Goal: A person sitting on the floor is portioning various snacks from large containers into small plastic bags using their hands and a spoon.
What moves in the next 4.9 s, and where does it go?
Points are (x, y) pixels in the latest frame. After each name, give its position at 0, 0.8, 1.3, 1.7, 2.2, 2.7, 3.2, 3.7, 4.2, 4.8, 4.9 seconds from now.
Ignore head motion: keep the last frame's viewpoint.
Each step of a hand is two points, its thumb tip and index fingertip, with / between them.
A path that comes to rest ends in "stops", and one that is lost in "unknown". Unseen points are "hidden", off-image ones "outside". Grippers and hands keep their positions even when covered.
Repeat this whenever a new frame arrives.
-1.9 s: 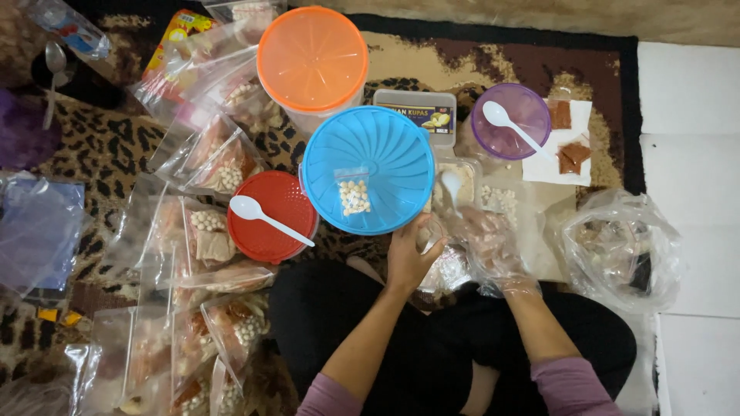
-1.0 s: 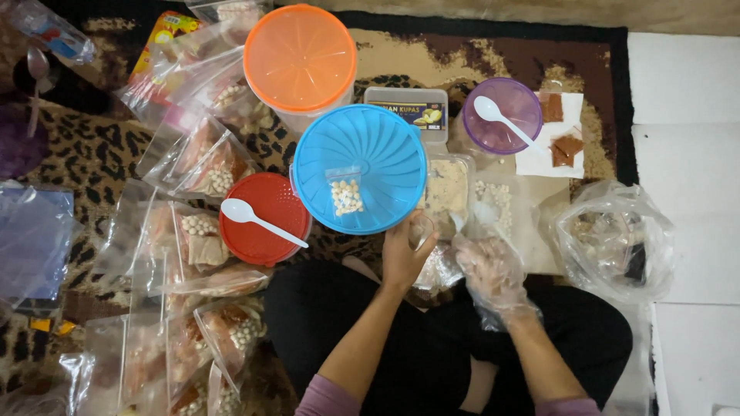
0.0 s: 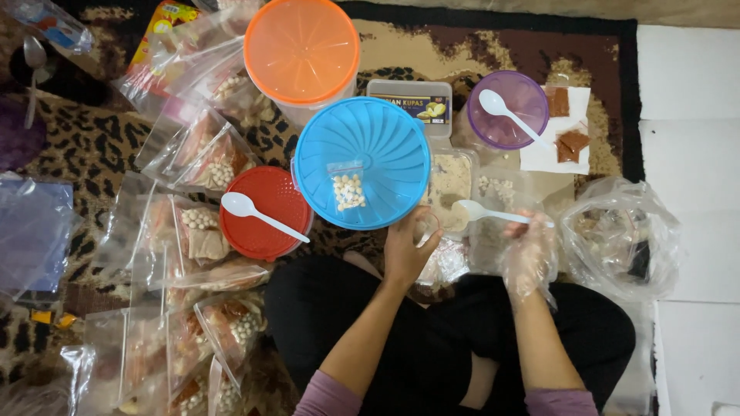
white plastic spoon: (499, 215) (479, 219) (469, 217) (490, 213) (466, 222) (476, 219) (445, 220) stops
small clear zip bag of beige powder: (425, 226) (429, 230) (426, 226) (425, 226) (430, 226) (430, 228) (424, 230) (437, 255) (466, 327) outside outside
left hand: (443, 232)/(428, 207) (447, 235)/(429, 207) (444, 232)/(426, 204) (443, 233)/(427, 205) (445, 234)/(429, 207) (447, 237)/(430, 208) (444, 236)/(425, 212) (451, 258)/(437, 240) (449, 323)/(442, 319) outside/(482, 415) outside
right hand: (537, 218)/(522, 212) (503, 213)/(486, 215) (489, 211)/(480, 210) (521, 209)/(506, 208) (479, 211)/(467, 213) (503, 210)/(486, 214) (465, 254)/(450, 236) (453, 266)/(464, 253) (497, 332)/(497, 334) outside outside

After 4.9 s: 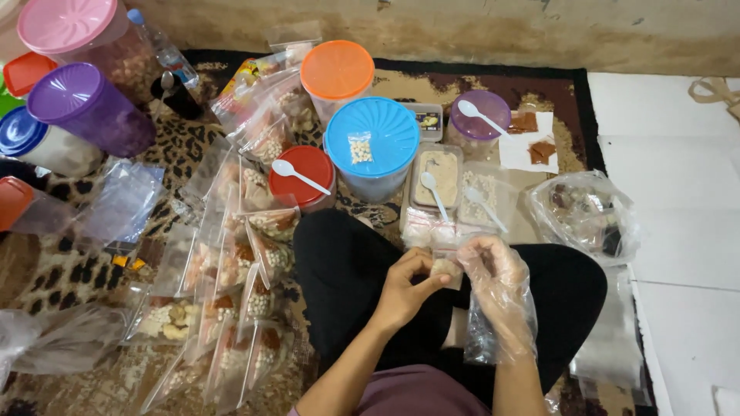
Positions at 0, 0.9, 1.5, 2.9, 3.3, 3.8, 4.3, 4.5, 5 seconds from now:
white plastic spoon: (435, 194) (435, 194) (435, 194) (435, 194) (435, 194) (435, 194) (435, 194) (435, 194) (448, 170)
small clear zip bag of beige powder: (446, 266) (438, 260) (439, 250) (435, 224) (436, 210) (432, 209) (416, 199) (411, 195) (410, 194)
left hand: (449, 277)/(444, 273) (445, 276)/(436, 276) (432, 242)/(431, 249) (431, 215)/(431, 218) (450, 216)/(433, 197) (443, 214)/(431, 195) (421, 193)/(414, 188) (418, 187)/(410, 183) (422, 190)/(407, 184)
right hand: (458, 250)/(463, 249) (437, 260)/(442, 252) (443, 245)/(439, 242) (434, 215)/(446, 217) (437, 214)/(448, 220) (435, 220)/(441, 225) (448, 210)/(461, 202) (438, 207)/(451, 201) (447, 160)/(440, 166)

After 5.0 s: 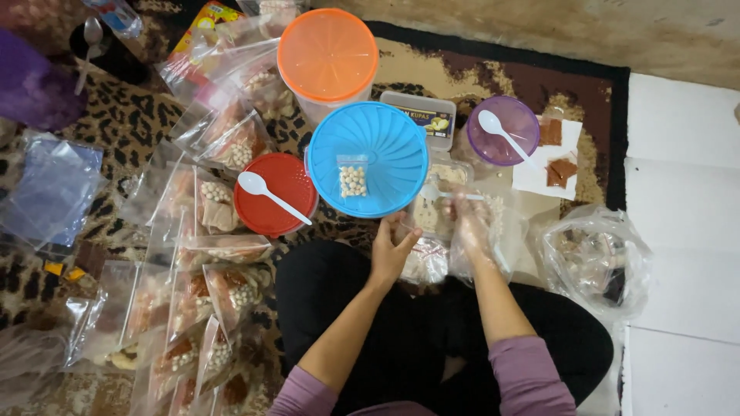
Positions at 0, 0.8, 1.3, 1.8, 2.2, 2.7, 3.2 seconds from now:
white plastic spoon: (451, 195) (491, 227) (480, 229) (456, 225) (483, 225) (452, 235) (452, 219)
small clear zip bag of beige powder: (405, 230) (420, 235) (417, 237) (404, 232) (408, 230) (415, 235) (412, 237)
left hand: (420, 230)/(402, 215) (435, 246)/(422, 219) (435, 246)/(420, 219) (424, 236)/(407, 215) (426, 238)/(410, 215) (433, 243)/(417, 214) (435, 243)/(417, 227)
right hand: (454, 188)/(444, 193) (518, 224)/(501, 220) (500, 224)/(483, 223) (465, 221)/(456, 217) (502, 223)/(491, 219) (453, 232)/(443, 233) (459, 232)/(456, 235)

